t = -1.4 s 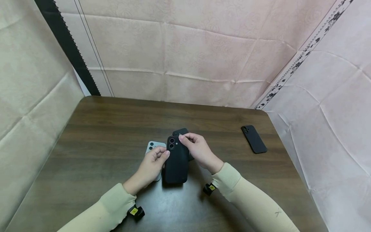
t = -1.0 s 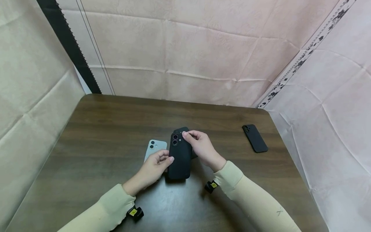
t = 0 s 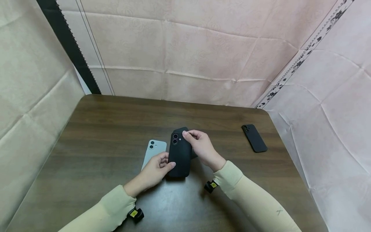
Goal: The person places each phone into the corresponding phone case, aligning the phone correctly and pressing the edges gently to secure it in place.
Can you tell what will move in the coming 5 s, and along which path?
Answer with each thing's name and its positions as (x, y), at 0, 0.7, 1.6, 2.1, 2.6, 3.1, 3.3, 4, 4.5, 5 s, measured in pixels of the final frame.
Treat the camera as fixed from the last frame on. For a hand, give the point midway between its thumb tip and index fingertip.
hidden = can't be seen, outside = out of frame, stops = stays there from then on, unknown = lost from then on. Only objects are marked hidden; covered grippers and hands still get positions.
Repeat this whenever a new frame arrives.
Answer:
pink phone in black case: (180, 154) (180, 151) (180, 152) (179, 153) (178, 155) (177, 157) (178, 158) (172, 150) (169, 146) (169, 146)
left hand: (174, 161) (175, 165) (176, 168) (173, 162) (173, 163) (170, 157) (170, 158) (164, 150) (162, 147) (161, 146)
right hand: (182, 135) (183, 131) (183, 133) (181, 134) (180, 135) (179, 137) (179, 138) (175, 154) (172, 163) (171, 164)

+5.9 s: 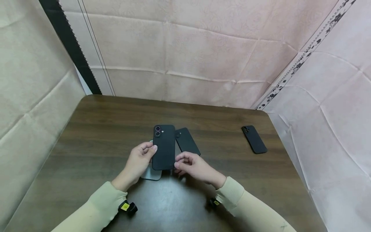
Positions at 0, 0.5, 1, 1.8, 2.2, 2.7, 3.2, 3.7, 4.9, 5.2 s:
pink phone in black case: (164, 147) (137, 143) (126, 150) (125, 154) stops
left hand: (155, 145) (128, 139) (117, 144) (119, 153) (119, 154) (119, 155) (118, 155) (118, 155) (176, 139) (182, 137)
right hand: (175, 163) (200, 143) (207, 139) unknown

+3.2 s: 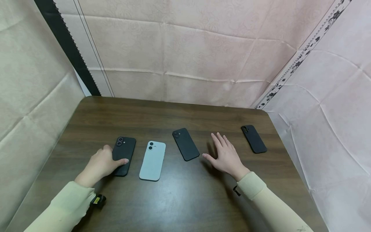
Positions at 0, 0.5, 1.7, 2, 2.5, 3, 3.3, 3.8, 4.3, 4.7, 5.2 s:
left hand: (117, 156) (117, 156) (175, 140) (180, 137) (179, 138) (177, 139) (177, 138) (179, 138) (179, 142) (181, 135) (177, 133)

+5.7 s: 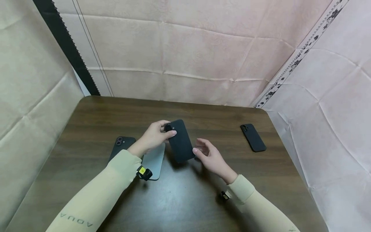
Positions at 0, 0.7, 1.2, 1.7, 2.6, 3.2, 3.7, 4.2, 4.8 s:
left hand: (174, 128) (174, 129) (175, 129) (177, 129) (175, 128) (177, 133) (176, 134) (173, 134) (176, 137)
right hand: (194, 145) (190, 148) (188, 150) (187, 150) (186, 151) (187, 150) (192, 147) (219, 138) (244, 131)

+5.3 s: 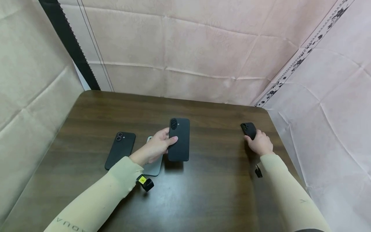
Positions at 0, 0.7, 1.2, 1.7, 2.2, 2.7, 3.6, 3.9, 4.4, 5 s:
black phone case: (252, 135) (250, 135) (251, 135) (251, 134) (252, 134) (249, 137) (232, 135) (222, 131) (208, 133) (197, 138)
left hand: (178, 134) (175, 134) (173, 134) (173, 134) (172, 135) (171, 136) (168, 134) stops
right hand: (250, 134) (250, 135) (251, 134) (252, 134) (253, 135) (253, 133) (236, 129) (225, 127) (212, 130) (201, 135)

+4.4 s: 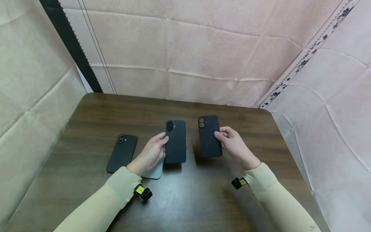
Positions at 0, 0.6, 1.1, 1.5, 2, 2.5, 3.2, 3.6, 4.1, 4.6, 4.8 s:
black phone: (176, 141) (178, 142) (177, 143) (178, 143) (180, 144) (182, 145) (183, 149) stops
black phone case: (210, 136) (199, 140) (194, 142) (191, 143) (187, 145) (183, 145) (183, 149) stops
left hand: (169, 134) (171, 135) (171, 136) (172, 136) (173, 135) (179, 139) (180, 143) stops
right hand: (214, 132) (203, 138) (199, 139) (195, 141) (192, 142) (189, 142) (193, 134) stops

